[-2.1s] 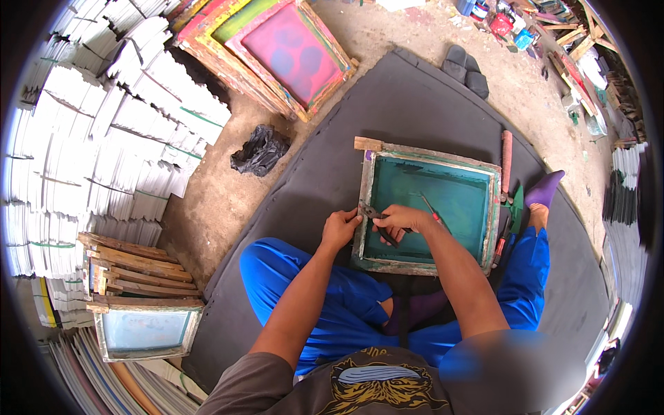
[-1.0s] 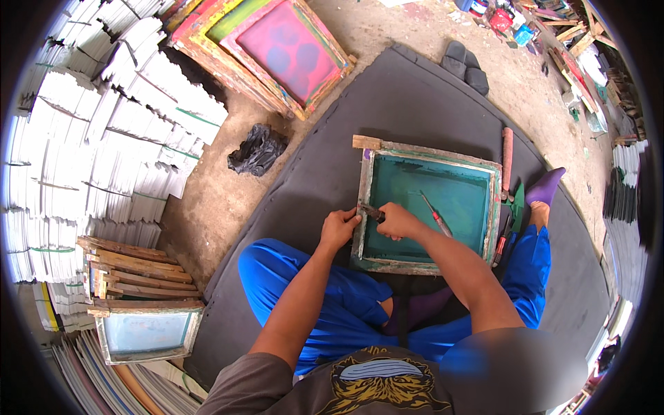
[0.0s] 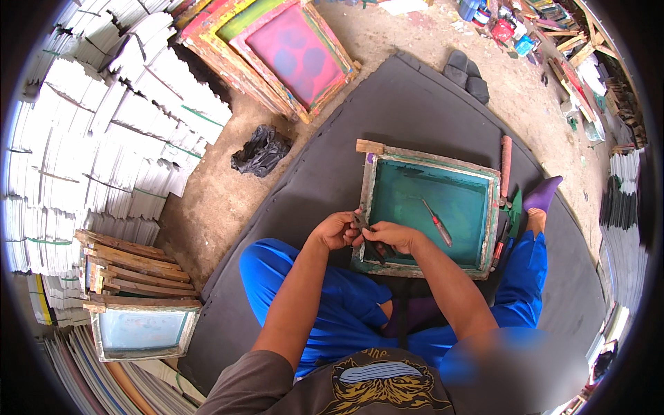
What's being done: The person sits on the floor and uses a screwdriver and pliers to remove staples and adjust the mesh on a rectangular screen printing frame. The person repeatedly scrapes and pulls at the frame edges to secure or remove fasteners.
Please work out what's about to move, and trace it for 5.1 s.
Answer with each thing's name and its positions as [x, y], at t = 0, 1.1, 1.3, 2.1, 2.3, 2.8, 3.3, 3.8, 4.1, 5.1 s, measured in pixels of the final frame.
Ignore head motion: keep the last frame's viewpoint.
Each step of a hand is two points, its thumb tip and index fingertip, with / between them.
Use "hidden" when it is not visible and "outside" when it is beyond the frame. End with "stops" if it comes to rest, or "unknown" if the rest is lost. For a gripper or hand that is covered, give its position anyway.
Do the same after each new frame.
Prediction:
black-handled pliers: [371, 234] [378, 229] [376, 230] [374, 229] [376, 228] [376, 225] [379, 223] [380, 220] [379, 219] [363, 224]
left hand: [358, 213]/[358, 212] [350, 202]/[347, 200] [357, 206]/[354, 201] [358, 207]/[355, 201] [359, 208]/[355, 202] [359, 210]/[357, 203] [360, 208]/[358, 201] [361, 209]/[358, 203] [361, 209]/[358, 203] [351, 200]/[355, 208]
right hand: [361, 231]/[358, 243] [374, 222]/[368, 236] [373, 224]/[367, 238] [371, 223]/[364, 235] [367, 239]/[368, 237] [375, 239]/[376, 237] [372, 226]/[375, 233] [373, 222]/[376, 231] [377, 231]/[379, 229] [356, 218]/[353, 234]

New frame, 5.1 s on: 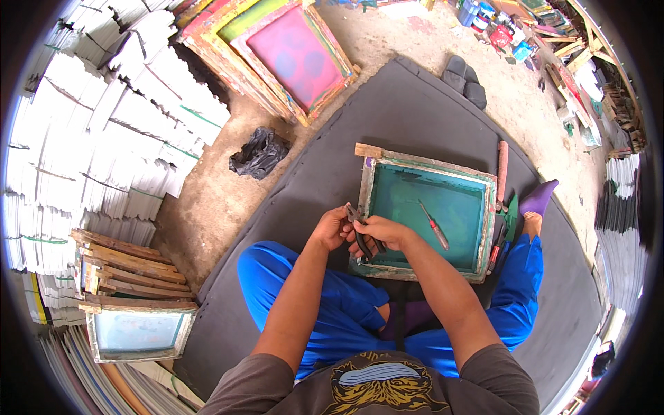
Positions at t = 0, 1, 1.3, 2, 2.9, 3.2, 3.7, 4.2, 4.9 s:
black-handled pliers: [361, 227] [361, 230] [370, 231] [373, 230] [374, 228] [374, 226] [365, 225] [371, 229] [374, 223]
left hand: [349, 204]/[352, 212] [335, 198]/[335, 205] [317, 195]/[315, 195] [357, 213]/[355, 203] [357, 212]/[353, 203] [357, 213]/[354, 204] [350, 206]/[354, 214] [331, 198]/[331, 204] [358, 211]/[355, 203]
right hand: [354, 221]/[351, 237] [358, 218]/[349, 236] [369, 221]/[360, 237] [368, 220]/[363, 235] [366, 227]/[364, 234] [370, 237]/[369, 231] [368, 237]/[371, 233] [365, 220]/[364, 236] [366, 221]/[366, 229]

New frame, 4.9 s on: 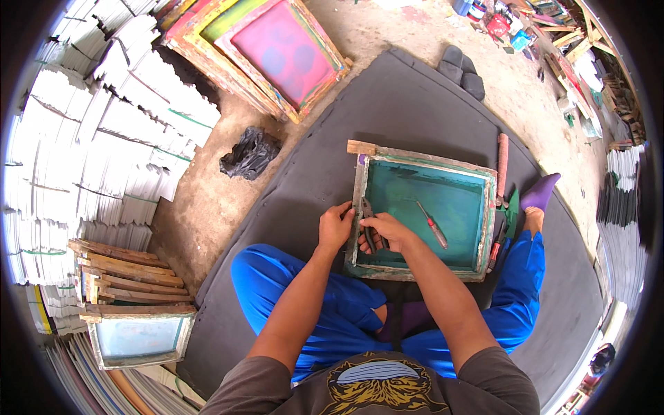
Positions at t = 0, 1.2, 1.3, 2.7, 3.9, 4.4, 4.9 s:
black-handled pliers: [369, 222] [362, 224] [362, 224] [371, 208] [372, 211] [375, 207] [375, 202]
left hand: [353, 209]/[349, 201] [336, 197]/[342, 204] [334, 196]/[340, 203] [353, 209]/[350, 201] stops
right hand: [361, 220]/[361, 228] [354, 227]/[364, 233] [353, 226]/[362, 236] [373, 220]/[373, 213] [364, 203]/[365, 217] [370, 219]/[373, 217] [373, 214]/[375, 207]

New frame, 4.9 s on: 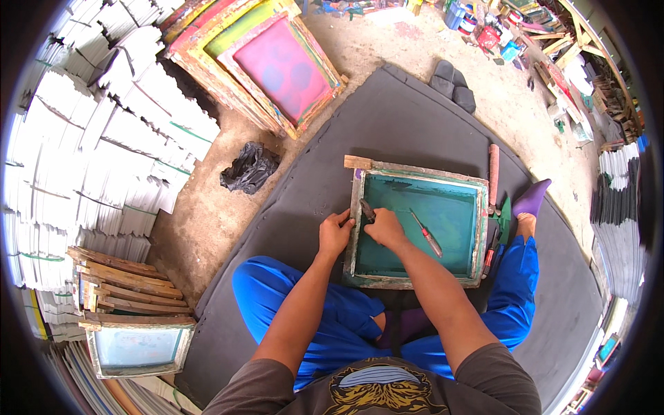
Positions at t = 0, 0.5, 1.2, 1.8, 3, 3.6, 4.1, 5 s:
left hand: [353, 221]/[349, 208] [354, 220]/[349, 207] [354, 221]/[348, 209] [355, 220]/[349, 208] [343, 212]/[338, 210] [352, 220]/[346, 216] [347, 213]/[344, 212] [332, 206]/[327, 203]
right hand: [369, 226]/[371, 219] [374, 223]/[377, 215] [367, 231]/[368, 229] [374, 222]/[374, 217] [364, 211]/[356, 222] [365, 229]/[367, 225] [373, 223]/[372, 217] [363, 202]/[356, 217]

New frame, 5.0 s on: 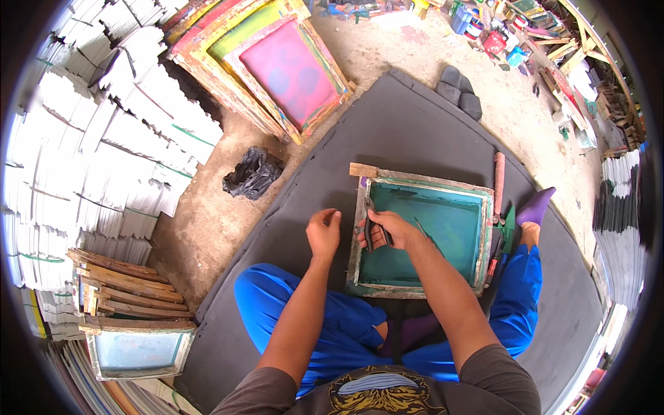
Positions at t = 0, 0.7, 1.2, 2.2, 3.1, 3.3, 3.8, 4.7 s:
black-handled pliers: [371, 221] [376, 218] [375, 215] [380, 217] [361, 227] [359, 230] [373, 218] [376, 212]
left hand: [338, 213]/[333, 210] [359, 229]/[353, 216] [358, 227]/[353, 215] [359, 227]/[354, 215] [339, 208]/[348, 213] [336, 210]/[341, 216] [318, 209]/[314, 210] [360, 228]/[354, 216]
right hand: [369, 209]/[361, 225] [370, 230]/[372, 226] [372, 226]/[375, 225] [375, 206]/[374, 220] [356, 239]/[360, 239] [350, 237]/[353, 240] [371, 208]/[363, 221] [372, 224]/[373, 222]

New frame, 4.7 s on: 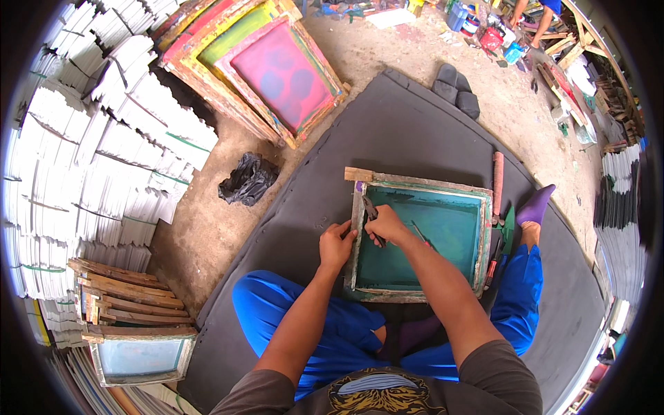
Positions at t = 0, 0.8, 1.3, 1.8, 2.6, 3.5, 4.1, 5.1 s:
black-handled pliers: [372, 216] [359, 225] [363, 222] [368, 214] [373, 211] [356, 232] [369, 210] [374, 202]
left hand: [356, 232]/[350, 220] [338, 212]/[346, 217] [320, 217]/[318, 221] [356, 230]/[348, 222] [358, 230]/[348, 222] [337, 215]/[344, 220] [338, 217]/[329, 214] [357, 228]/[350, 220]
right hand: [369, 228]/[370, 226] [366, 237]/[365, 230] [357, 217]/[354, 229] [366, 203]/[359, 218] [369, 224]/[369, 221] [355, 244]/[362, 243] [367, 196]/[358, 214] [378, 214]/[381, 210]

